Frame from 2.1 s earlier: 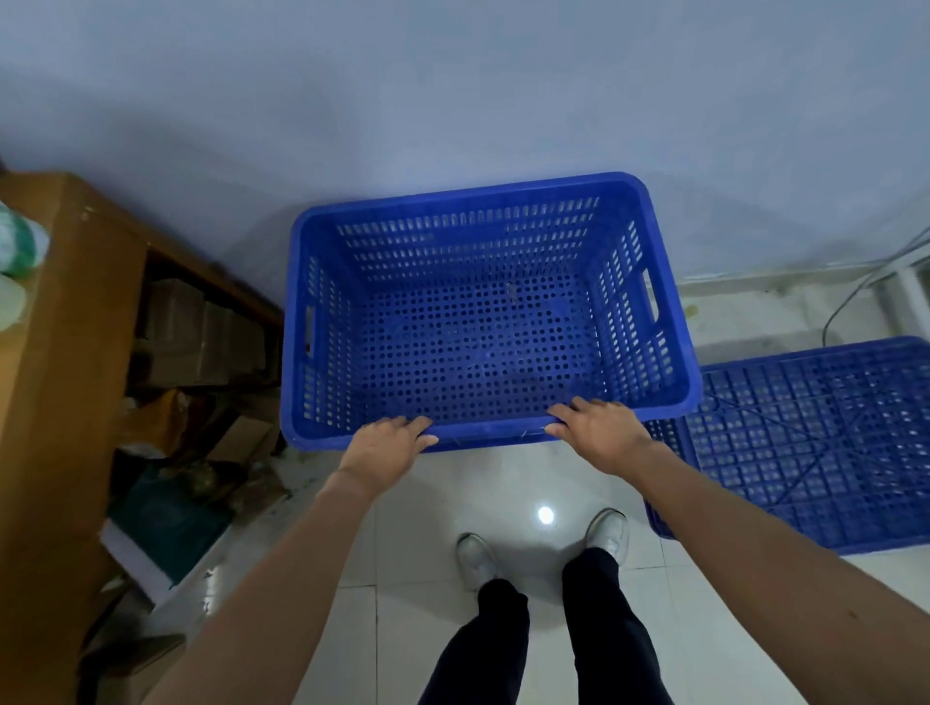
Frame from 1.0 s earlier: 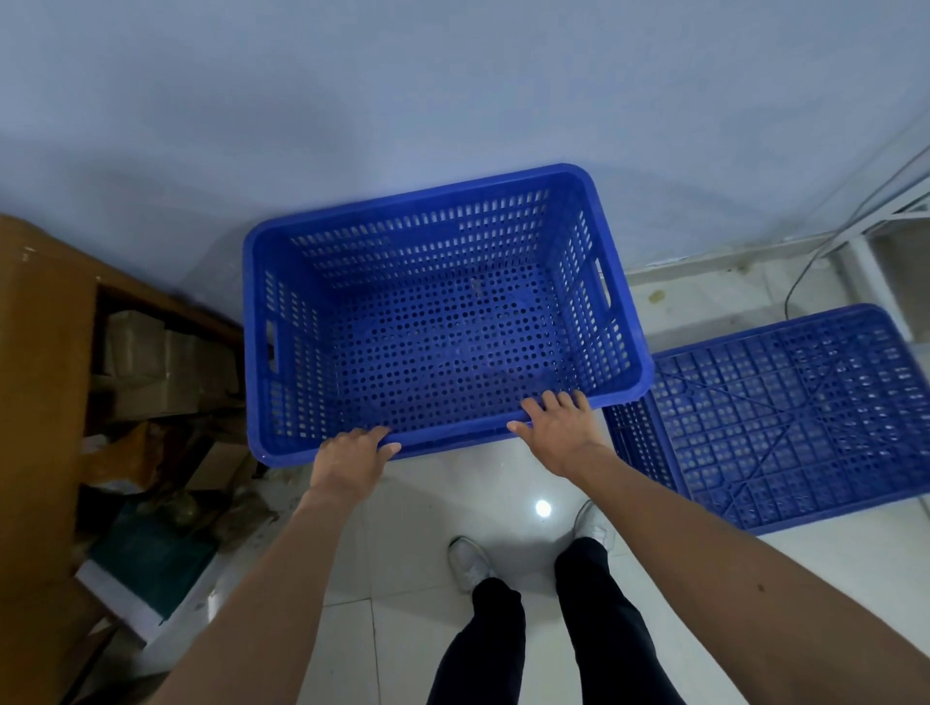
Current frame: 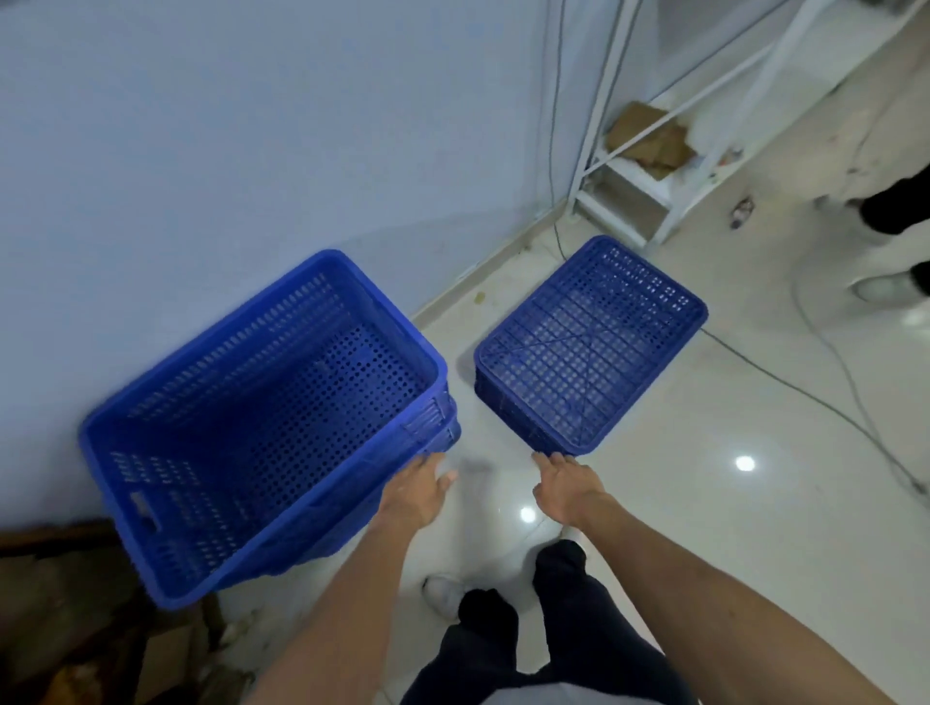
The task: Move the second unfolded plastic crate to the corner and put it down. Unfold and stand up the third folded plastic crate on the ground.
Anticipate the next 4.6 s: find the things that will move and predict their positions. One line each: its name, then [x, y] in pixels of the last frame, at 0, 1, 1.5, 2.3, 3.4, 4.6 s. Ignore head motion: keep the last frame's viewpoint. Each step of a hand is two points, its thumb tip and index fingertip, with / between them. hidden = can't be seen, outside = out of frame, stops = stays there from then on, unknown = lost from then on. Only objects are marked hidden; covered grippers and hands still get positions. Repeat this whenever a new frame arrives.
blue perforated plastic crate: [589, 346] [589, 346] [589, 346] [588, 343] [729, 460] [719, 425]
left hand: [450, 473]/[438, 454] [596, 324]/[571, 335] [535, 314]/[527, 315] [517, 326]/[512, 326] [661, 460]/[648, 426] [674, 443]/[678, 443]
right hand: [541, 483]/[540, 451] [692, 416]/[695, 412] [633, 388]/[637, 392] [625, 414]/[629, 414] [776, 553]/[786, 560] [731, 462]/[735, 470]

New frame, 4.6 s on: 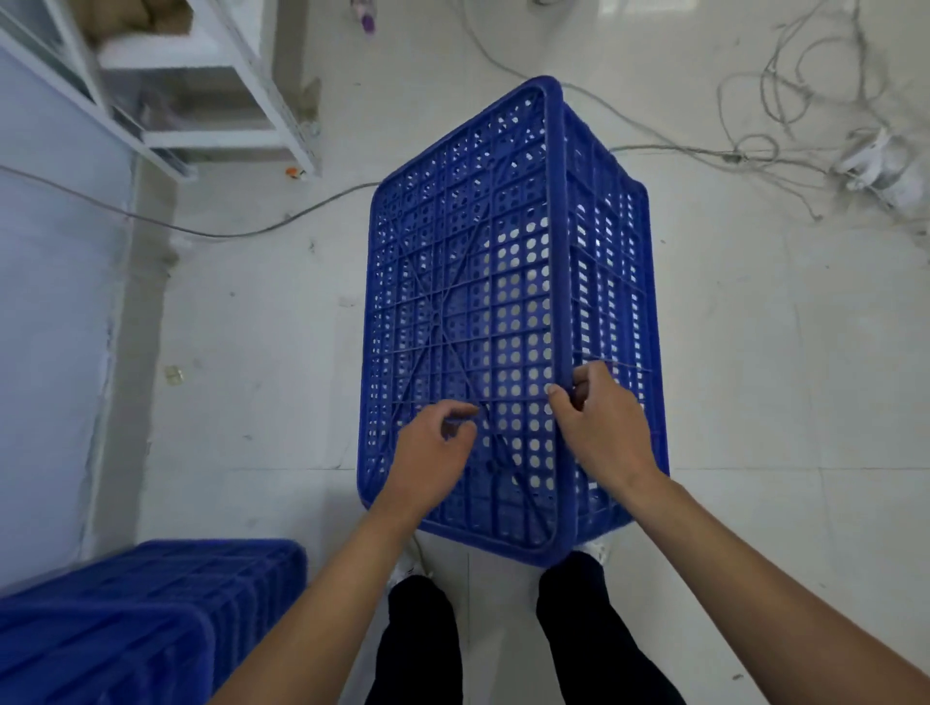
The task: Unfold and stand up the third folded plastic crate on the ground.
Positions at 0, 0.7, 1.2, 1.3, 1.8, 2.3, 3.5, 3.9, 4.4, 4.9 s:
blue perforated plastic crate: [509, 320] [443, 326] [405, 333] [406, 333] [431, 335] [557, 317] [454, 301] [439, 328] [412, 359] [410, 358]
left hand: [470, 420]/[478, 408] [340, 421]/[328, 410] [306, 442]/[299, 427] [303, 440]/[300, 425] [327, 451]/[323, 427] [446, 415]/[440, 388] [417, 334]/[429, 365] [336, 370]/[348, 381] [321, 438]/[315, 443] [304, 440]/[303, 446]
right hand: [553, 383]/[568, 388] [433, 398]/[430, 367] [530, 412]/[508, 429] [531, 410]/[506, 430] [572, 404]/[547, 432] [697, 405]/[667, 415] [437, 404]/[462, 368] [356, 429]/[393, 386] [495, 390]/[498, 349] [516, 331]/[529, 308]

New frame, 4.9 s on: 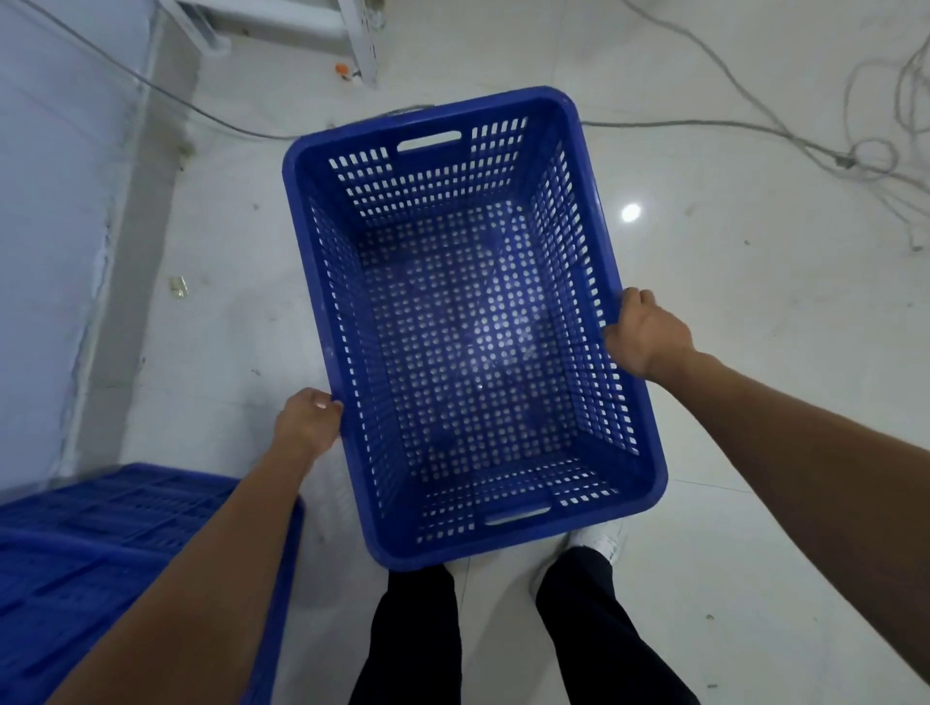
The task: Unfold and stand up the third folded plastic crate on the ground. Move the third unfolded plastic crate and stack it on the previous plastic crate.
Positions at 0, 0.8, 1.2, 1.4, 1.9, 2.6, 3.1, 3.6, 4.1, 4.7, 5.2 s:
blue perforated plastic crate: [469, 327] [472, 324] [509, 329] [567, 346] outside hidden hidden hidden hidden hidden hidden
left hand: [339, 401]/[335, 407] [351, 368]/[328, 351] [358, 366]/[338, 349] [368, 366]/[341, 343] unknown
right hand: [610, 325]/[626, 299] [615, 311]/[628, 302] [670, 324]/[680, 316] [774, 321]/[779, 315] outside unknown

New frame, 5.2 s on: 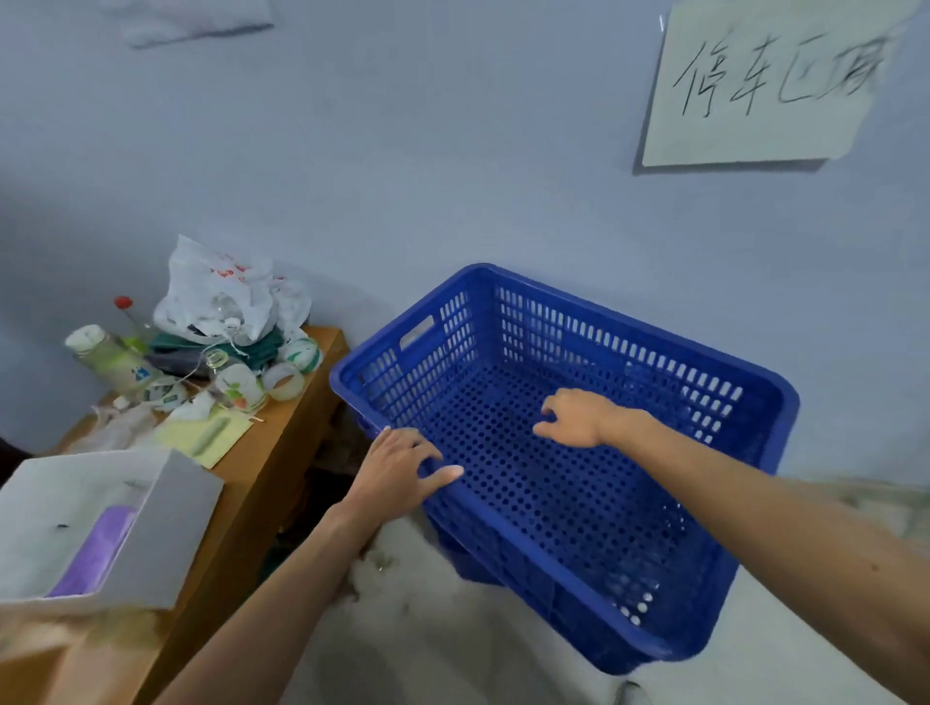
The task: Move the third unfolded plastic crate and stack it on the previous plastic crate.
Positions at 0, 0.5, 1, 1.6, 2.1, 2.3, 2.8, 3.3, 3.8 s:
blue perforated plastic crate: [567, 458] [526, 456] [534, 432] [567, 381] stops
left hand: [458, 464]/[438, 461] [438, 481]/[419, 459] [454, 472]/[432, 462] [472, 427]/[468, 418] [472, 427]/[469, 424] [467, 446]/[463, 442] [471, 443]/[467, 438] [465, 441]/[470, 428] [468, 453]/[463, 423]
right hand: [534, 428]/[551, 423] [528, 558]/[536, 526] [561, 528]/[564, 508] [642, 453]/[647, 427] [651, 447]/[664, 425] [652, 456]/[665, 434] stops

